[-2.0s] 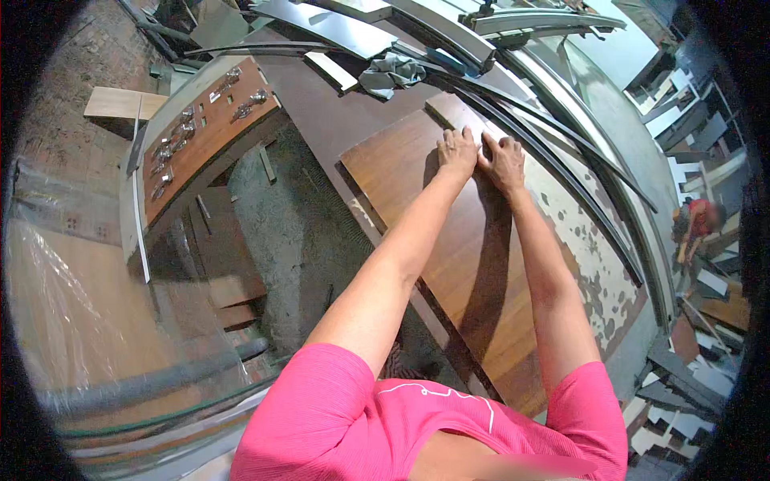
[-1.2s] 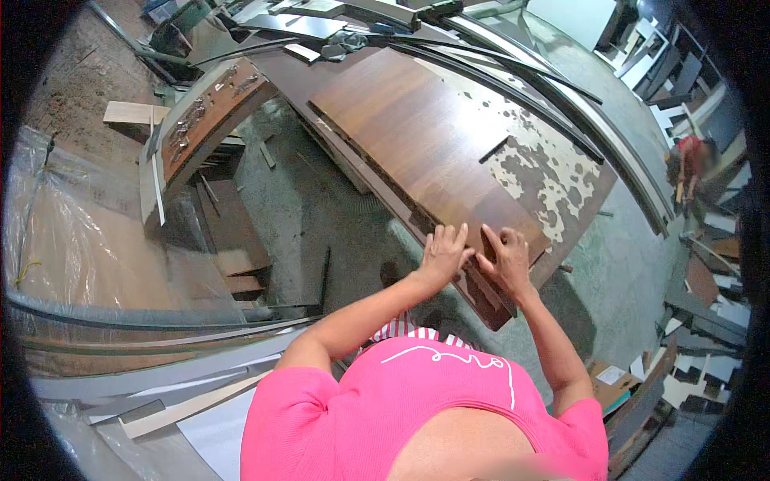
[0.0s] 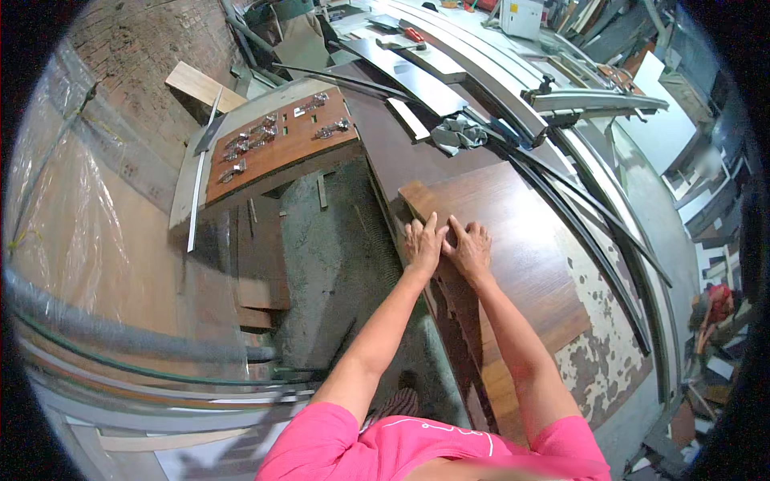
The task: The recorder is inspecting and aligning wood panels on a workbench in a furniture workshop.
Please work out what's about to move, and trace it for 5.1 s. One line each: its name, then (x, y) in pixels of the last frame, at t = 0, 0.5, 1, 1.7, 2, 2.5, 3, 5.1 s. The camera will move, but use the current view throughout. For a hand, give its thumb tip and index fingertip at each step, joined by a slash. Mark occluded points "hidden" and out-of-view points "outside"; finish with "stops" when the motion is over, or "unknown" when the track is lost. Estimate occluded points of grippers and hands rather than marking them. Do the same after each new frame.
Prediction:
small rectangular wooden block: (442, 224) (442, 203) (489, 353) (523, 421) (525, 405) (513, 354) (468, 233) (533, 367)
left hand: (446, 230)/(432, 214) (443, 205)/(431, 188) (490, 345)/(479, 330) (529, 424)/(516, 415) (528, 413)/(517, 402) (519, 358)/(504, 353) (476, 234)/(462, 229) (537, 374)/(521, 352)
right hand: (447, 240)/(455, 217) (443, 217)/(452, 197) (492, 360)/(507, 336) (523, 438)/(543, 418) (525, 425)/(544, 405) (514, 374)/(529, 350) (474, 250)/(484, 226) (532, 392)/(547, 364)

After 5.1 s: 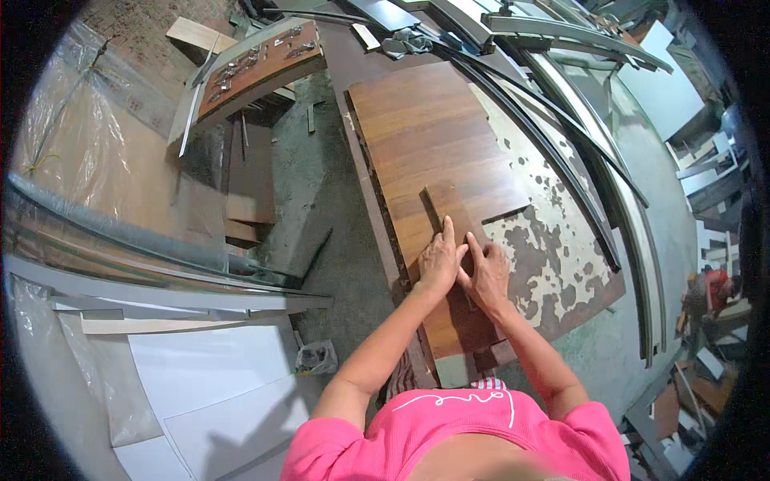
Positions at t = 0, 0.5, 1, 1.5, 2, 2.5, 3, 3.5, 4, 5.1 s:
small rectangular wooden block: (458, 238) (432, 145) (408, 97) (414, 105) (453, 201) (489, 298) (482, 254) (458, 168) (424, 96) (478, 187)
left hand: (465, 249)/(445, 220) (432, 141)/(420, 127) (401, 83)/(391, 96) (410, 99)/(402, 97) (451, 197)/(440, 181) (485, 302)/(474, 281) (474, 261)/(463, 240) (452, 165)/(440, 150) (423, 89)/(415, 86) (477, 187)/(466, 170)
right hand: (460, 269)/(473, 237) (438, 155)/(440, 133) (412, 98)/(415, 90) (416, 107)/(421, 99) (458, 213)/(461, 192) (492, 317)/(495, 288) (486, 277)/(486, 250) (459, 180)/(457, 155) (427, 101)/(427, 92) (479, 200)/(483, 177)

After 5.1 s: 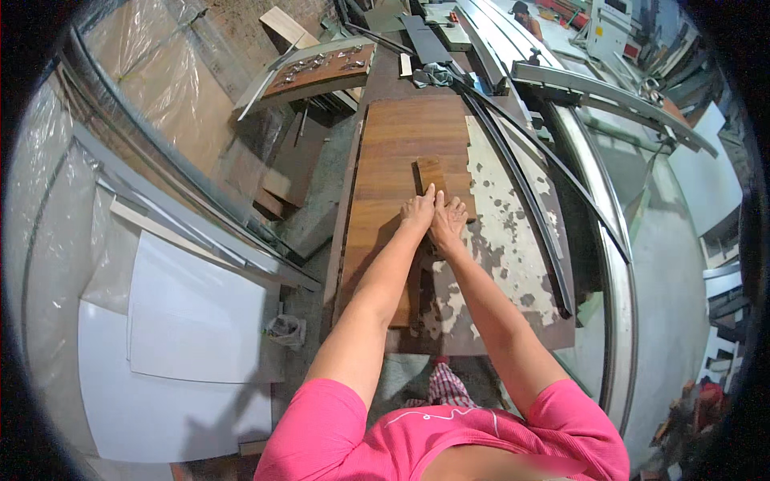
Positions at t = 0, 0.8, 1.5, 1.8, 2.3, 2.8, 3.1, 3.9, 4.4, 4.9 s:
small rectangular wooden block: (438, 198) (452, 193) (453, 123) (457, 110) (455, 129) (428, 197) (423, 217) (426, 156) (431, 122) (429, 115)
left hand: (436, 198)/(432, 182) (449, 193)/(443, 187) (449, 116)/(445, 115) (454, 104)/(449, 103) (451, 125)/(448, 121) (427, 195)/(428, 181) (417, 214)/(418, 200) (423, 152)/(422, 143) (426, 114)/(423, 111) (423, 109)/(421, 108)
right hand: (435, 209)/(445, 191) (456, 208)/(458, 188) (451, 125)/(457, 116) (454, 109)/(459, 106) (449, 129)/(458, 126) (429, 209)/(438, 192) (420, 228)/(429, 210) (425, 164)/(432, 148) (426, 120)/(434, 112) (425, 112)/(432, 110)

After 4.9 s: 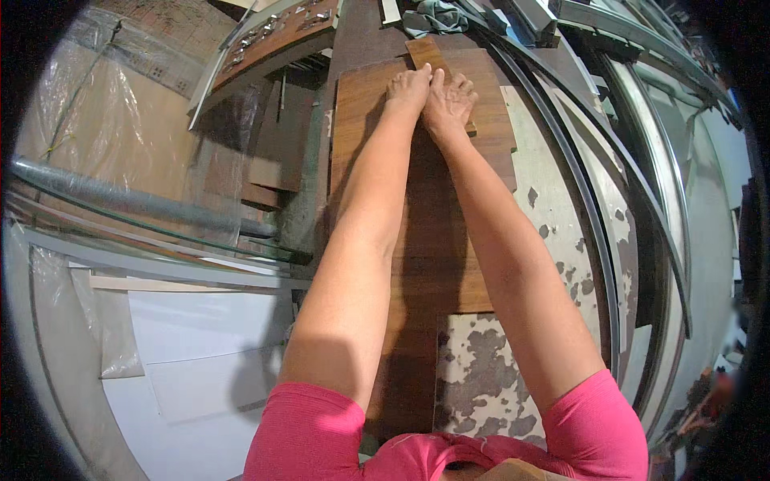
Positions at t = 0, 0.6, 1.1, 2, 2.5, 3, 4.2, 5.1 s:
small rectangular wooden block: (440, 87) (439, 238) (408, 403) (418, 286) (428, 178) (424, 92) (424, 154) (401, 390)
left hand: (431, 76)/(426, 73) (432, 238)/(433, 211) (401, 408)/(403, 388) (412, 293)/(410, 262) (420, 174)/(416, 151) (412, 84)/(409, 71) (415, 149)/(411, 126) (394, 390)/(395, 369)
right hand: (433, 84)/(445, 77) (437, 253)/(451, 221) (411, 415)/(418, 400) (423, 309)/(426, 282) (430, 191)/(435, 163) (421, 93)/(424, 73) (422, 163)/(429, 138) (403, 403)/(408, 391)

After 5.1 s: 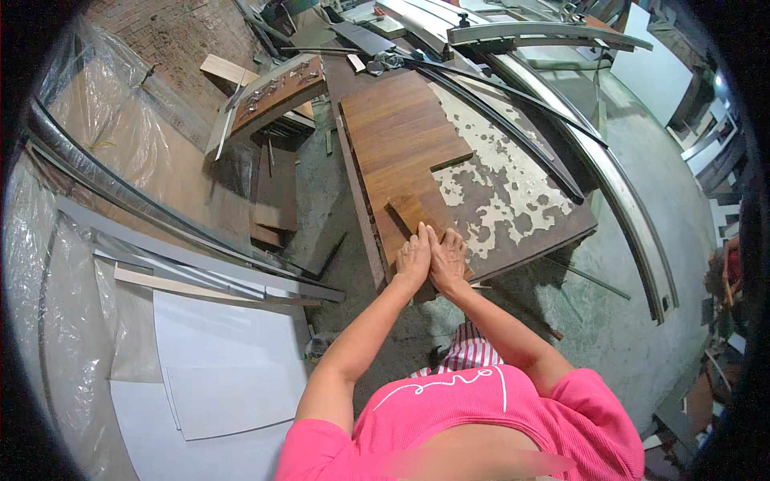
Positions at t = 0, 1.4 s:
small rectangular wooden block: (428, 237) (407, 200)
left hand: (423, 244)/(418, 224) (405, 206)/(401, 188)
right hand: (434, 247)/(432, 226) (415, 208)/(411, 189)

